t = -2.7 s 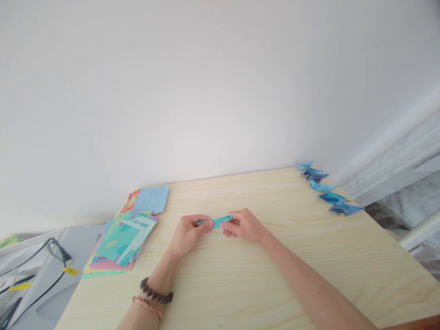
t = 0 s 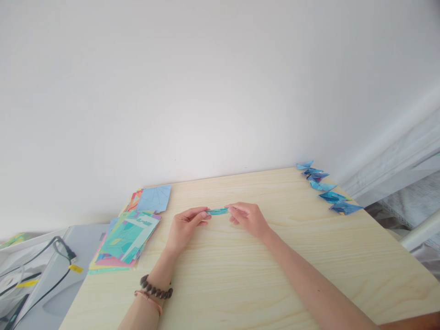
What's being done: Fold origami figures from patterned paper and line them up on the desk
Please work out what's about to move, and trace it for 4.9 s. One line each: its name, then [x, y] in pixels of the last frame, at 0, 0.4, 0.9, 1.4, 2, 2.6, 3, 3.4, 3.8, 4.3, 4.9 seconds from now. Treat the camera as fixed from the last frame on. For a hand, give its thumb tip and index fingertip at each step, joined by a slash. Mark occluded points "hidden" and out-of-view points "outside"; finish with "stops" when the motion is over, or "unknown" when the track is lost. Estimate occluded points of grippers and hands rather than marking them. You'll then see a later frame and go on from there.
green origami boat: [218, 212] [217, 211] [218, 215] [217, 218] [215, 222] [215, 222] [215, 223] [217, 218] stops
left hand: [205, 213]/[207, 209] [204, 216]/[204, 211] [208, 219]/[211, 215] [213, 222]/[215, 213] [213, 223]/[217, 220] [211, 222]/[214, 219] [215, 224]/[218, 218] [203, 221]/[207, 216] [205, 219]/[209, 218] [207, 224]/[207, 218] [207, 222]/[211, 218]
right hand: [232, 211]/[225, 208] [232, 212]/[228, 210] [228, 214]/[224, 211] [226, 216]/[223, 216] [224, 223]/[221, 220] [225, 222]/[222, 219] [224, 223]/[222, 221] [229, 217]/[225, 214] [228, 215]/[225, 217] [227, 220]/[225, 216] [226, 219]/[225, 217]

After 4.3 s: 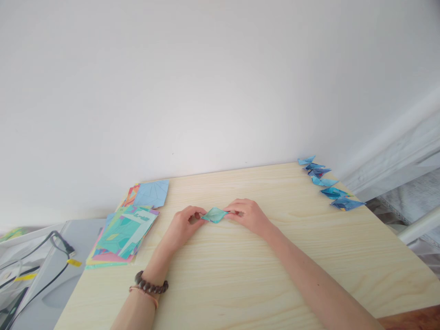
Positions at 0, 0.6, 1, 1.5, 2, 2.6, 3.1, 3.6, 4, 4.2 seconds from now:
green origami boat: [215, 214] [215, 215] [216, 214] [215, 209] [216, 216] [218, 227] [222, 216] [312, 225] [369, 220] [361, 217]
left hand: [206, 219]/[206, 214] [206, 217]/[210, 213] [207, 218]/[209, 214] [206, 215]/[208, 207] [206, 217]/[208, 212] [209, 223]/[215, 217] [211, 220]/[214, 217] [227, 233]/[229, 219] stops
right hand: [226, 216]/[224, 212] [225, 214]/[224, 213] [228, 213]/[226, 208] [232, 207]/[229, 200] [229, 217]/[226, 207] [233, 244]/[223, 211] [234, 213]/[232, 209] [331, 229]/[323, 223] [392, 226]/[384, 212] [384, 222]/[376, 208]

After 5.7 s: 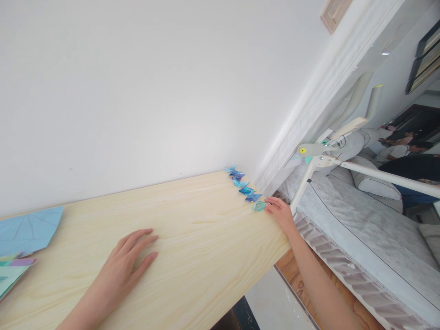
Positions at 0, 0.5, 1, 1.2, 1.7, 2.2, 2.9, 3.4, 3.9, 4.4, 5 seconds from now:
teal and white patterned paper sheet: [10, 277] [10, 277] [10, 277] [10, 277] outside [56, 242] [143, 223] [144, 237] [143, 244] stops
left hand: [153, 256]/[158, 237] [154, 257]/[158, 238] [142, 254]/[151, 241] [83, 248]/[85, 230] [32, 268]/[24, 263] [55, 220]/[71, 215] [139, 228]/[142, 225] [132, 237]/[132, 227] [124, 246]/[134, 237] [122, 257]/[139, 246] [127, 272]/[140, 246]
right hand: [268, 205]/[268, 199] [267, 213]/[268, 206] [181, 239]/[174, 236] [135, 250]/[124, 250] [126, 246]/[116, 247] [121, 245]/[122, 222] [158, 219]/[158, 208] [156, 233]/[157, 227] [165, 228]/[146, 234] [169, 241]/[146, 246] [163, 259]/[143, 246]

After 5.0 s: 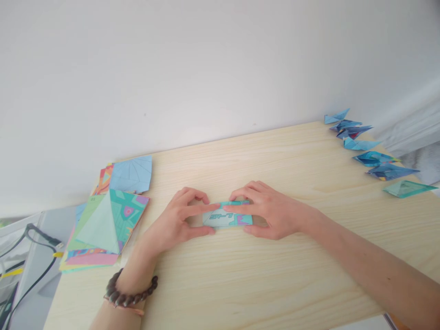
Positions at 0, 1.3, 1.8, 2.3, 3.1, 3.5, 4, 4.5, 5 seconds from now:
left hand: [211, 230]/[219, 208] [207, 237]/[219, 222] [206, 237]/[218, 222] [208, 237]/[220, 225] [209, 237]/[223, 223] [210, 236]/[225, 221] [210, 238]/[225, 221] [211, 237]/[222, 210] [215, 220]/[219, 212]
right hand: [247, 229]/[224, 211] [247, 230]/[230, 220] [245, 224]/[228, 220] [245, 226]/[229, 220] [246, 224]/[231, 226] stops

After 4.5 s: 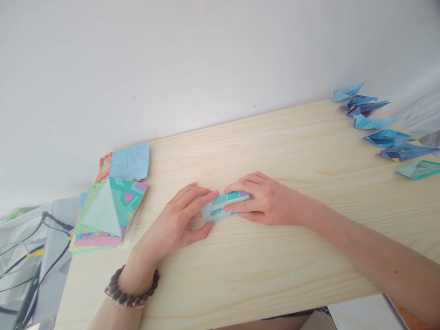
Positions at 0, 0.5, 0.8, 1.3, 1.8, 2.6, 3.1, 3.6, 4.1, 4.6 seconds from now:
left hand: [210, 221]/[219, 195] [213, 205]/[217, 198] [214, 207]/[218, 198] [217, 213]/[220, 200] [217, 217]/[222, 201] [216, 218]/[223, 207] [215, 219]/[224, 209] [216, 220]/[223, 210] [216, 218]/[224, 201] [215, 217]/[223, 200]
right hand: [243, 213]/[228, 212] [244, 211]/[228, 212] [244, 212]/[228, 214] [243, 213]/[229, 215] [243, 214]/[230, 215] [243, 215]/[234, 215] [245, 215]/[234, 217] [238, 205]/[226, 204] [241, 199]/[231, 202] [229, 190]/[229, 190]

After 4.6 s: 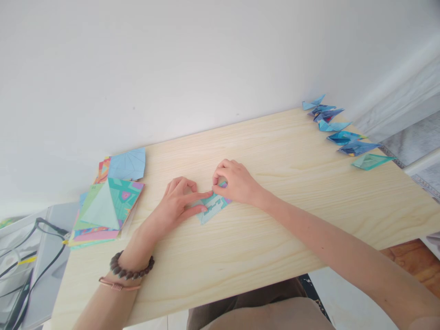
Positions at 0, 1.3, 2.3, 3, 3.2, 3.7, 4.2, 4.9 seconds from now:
teal and white patterned paper sheet: [214, 204] [217, 202] [210, 198] [210, 197] [210, 198] stops
left hand: [204, 209]/[212, 195] [205, 209]/[212, 195] [202, 194]/[206, 193] [201, 198]/[204, 191] [197, 199]/[202, 192] [196, 199]/[204, 191] [193, 201]/[200, 195] [184, 205]/[194, 201]
right hand: [217, 186]/[217, 185] [233, 175]/[228, 173] [214, 183]/[217, 186] [218, 177]/[218, 177] stops

